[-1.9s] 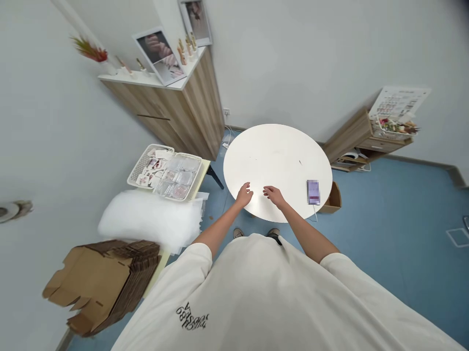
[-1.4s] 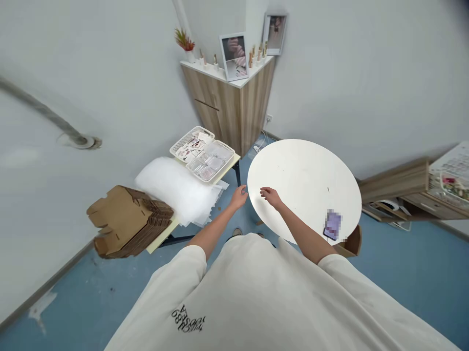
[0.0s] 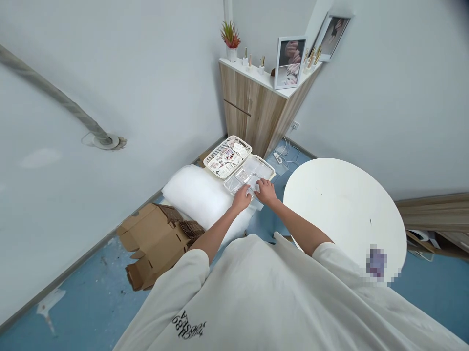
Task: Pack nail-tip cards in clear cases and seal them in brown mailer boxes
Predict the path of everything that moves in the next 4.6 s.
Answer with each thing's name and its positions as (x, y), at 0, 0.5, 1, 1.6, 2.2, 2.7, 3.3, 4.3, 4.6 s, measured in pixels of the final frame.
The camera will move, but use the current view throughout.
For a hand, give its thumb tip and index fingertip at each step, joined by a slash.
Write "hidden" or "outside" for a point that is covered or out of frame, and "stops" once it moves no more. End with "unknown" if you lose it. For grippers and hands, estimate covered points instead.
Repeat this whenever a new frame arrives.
clear plastic hinged case: (253, 184) (256, 184) (297, 199) (330, 234) (333, 237) (333, 233) (330, 233) (331, 230) (331, 230)
left hand: (248, 194)/(252, 186) (250, 194)/(254, 186) (291, 207)/(293, 198) (330, 242)/(328, 233) (338, 248)/(333, 239) (332, 237)/(331, 230) (331, 242)/(330, 232) (332, 227)/(331, 225) (333, 226)/(333, 225)
right hand: (256, 192)/(256, 184) (258, 192)/(260, 183) (298, 206)/(303, 200) (333, 241)/(337, 235) (342, 247)/(338, 240) (342, 245)/(339, 238) (335, 247)/(334, 237) (344, 234)/(336, 233) (342, 236)/(334, 232)

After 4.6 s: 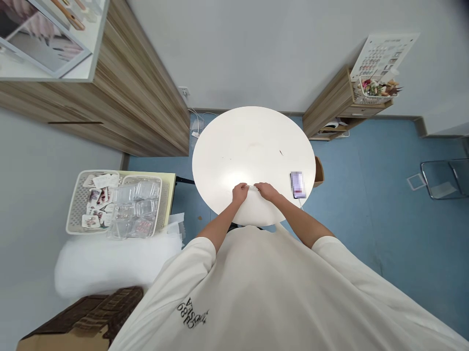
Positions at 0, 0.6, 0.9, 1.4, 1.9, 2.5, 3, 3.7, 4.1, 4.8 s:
nail-tip card: hidden hidden hidden hidden hidden hidden hidden hidden (62, 209) (180, 181)
left hand: (248, 186)/(248, 185) (246, 196)/(244, 188) (246, 198)/(245, 190) (241, 198)/(241, 192) (194, 212)/(193, 205) (104, 230)/(104, 222) (85, 221)/(81, 215) (81, 203)/(85, 199) (55, 209)/(64, 202) (174, 188)/(182, 185)

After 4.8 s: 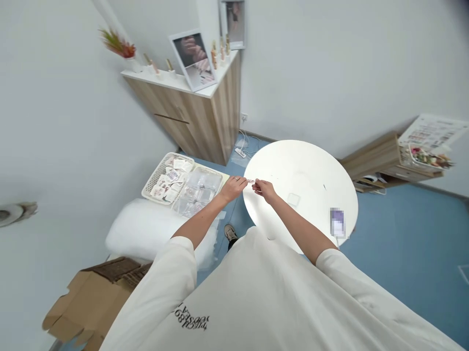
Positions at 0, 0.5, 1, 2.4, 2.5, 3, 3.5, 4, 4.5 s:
clear plastic hinged case: (292, 203) (292, 203) (292, 203) (293, 205) (293, 205) (294, 204) (293, 206) (291, 207) (265, 196)
nail-tip card: (251, 181) (297, 206) (300, 214) (298, 207) (298, 207) (298, 207) (295, 207) (292, 206) (265, 196)
left hand: (246, 185)/(249, 185) (289, 205)/(291, 201) (297, 209)/(300, 210) (287, 204)/(288, 198) (291, 202)/(290, 194) (292, 200)/(292, 193) (287, 210)/(290, 203) (283, 221)/(291, 213) (280, 223)/(289, 214)
right hand: (255, 179)/(255, 184) (301, 205)/(302, 203) (305, 212)/(303, 210) (305, 204)/(301, 203) (306, 200)/(301, 200) (309, 197)/(303, 197) (307, 205)/(299, 205) (296, 223)/(294, 213) (293, 225)/(292, 213)

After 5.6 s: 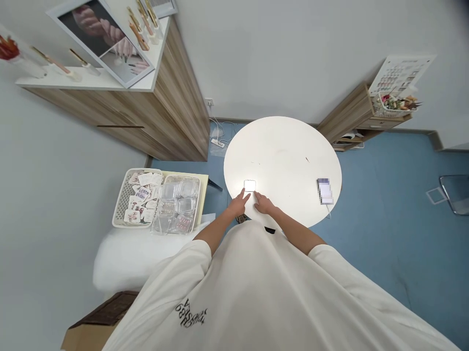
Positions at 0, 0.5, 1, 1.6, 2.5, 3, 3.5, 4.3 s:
bubble wrap sheet: hidden hidden hidden hidden (152, 262) (153, 261) (151, 264) (158, 275)
left hand: (242, 207)/(250, 195) (252, 229)/(254, 213) (252, 258)/(252, 242) (195, 315)/(192, 297) (192, 312)/(192, 296) (193, 317)/(193, 300) (192, 317)/(194, 301) (195, 294)/(190, 276)
right hand: (256, 205)/(255, 192) (268, 226)/(266, 213) (269, 246)/(265, 237) (203, 292)/(196, 284) (195, 281)/(191, 273) (195, 278)/(192, 272) (192, 278)/(192, 275) (199, 287)/(194, 279)

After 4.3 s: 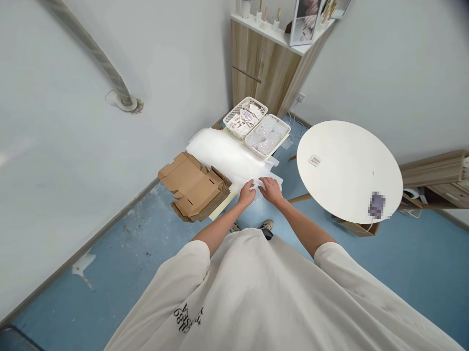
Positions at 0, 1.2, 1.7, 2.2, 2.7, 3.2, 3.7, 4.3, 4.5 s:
clear plastic hinged case: (314, 161) (314, 161) (314, 161) (314, 161) (314, 161) (314, 161) (314, 161) (319, 162) (333, 172)
nail-tip card: (314, 161) (314, 161) (314, 161) (314, 161) (314, 161) (314, 161) (314, 161) (320, 162) (333, 172)
bubble wrap sheet: (236, 164) (338, 179) (351, 163) (359, 157) (359, 158) (364, 160) (359, 159) stops
left hand: (253, 190)/(254, 178) (326, 163)/(329, 163) (340, 142)/(341, 144) (336, 144)/(340, 145) (342, 168)/(343, 170) (337, 178)/(338, 180) (335, 174)/(338, 172) (319, 163)/(324, 161) (332, 173)/(338, 170)
right hand: (261, 186)/(259, 180) (368, 186)/(362, 183) (382, 173)/(377, 171) (387, 174)/(384, 169) (366, 182)/(368, 175) (355, 188)/(351, 183) (345, 190)/(341, 184) (339, 192)/(336, 189) (336, 194)/(334, 190)

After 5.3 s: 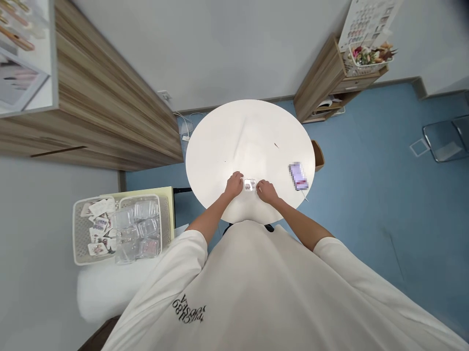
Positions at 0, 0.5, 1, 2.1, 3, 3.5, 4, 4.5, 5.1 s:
bubble wrap sheet: (251, 154) (249, 153) (249, 154) (255, 162) (249, 175) (250, 174) (253, 172) (247, 183) (250, 178)
left hand: (240, 180)/(244, 176) (248, 197)/(254, 193) (245, 189)/(251, 185) (246, 195)/(252, 181) (250, 207)/(252, 194) (251, 200)/(250, 194) (249, 197)/(255, 183) (249, 207)/(249, 197) (246, 194)/(248, 180)
right hand: (259, 189)/(257, 189) (256, 179)/(254, 180) (261, 189)/(256, 185) (254, 185)/(254, 184) (257, 204)/(252, 195) (255, 198)/(255, 195) (258, 188)/(258, 181) (254, 206)/(250, 197) (258, 186)/(256, 179)

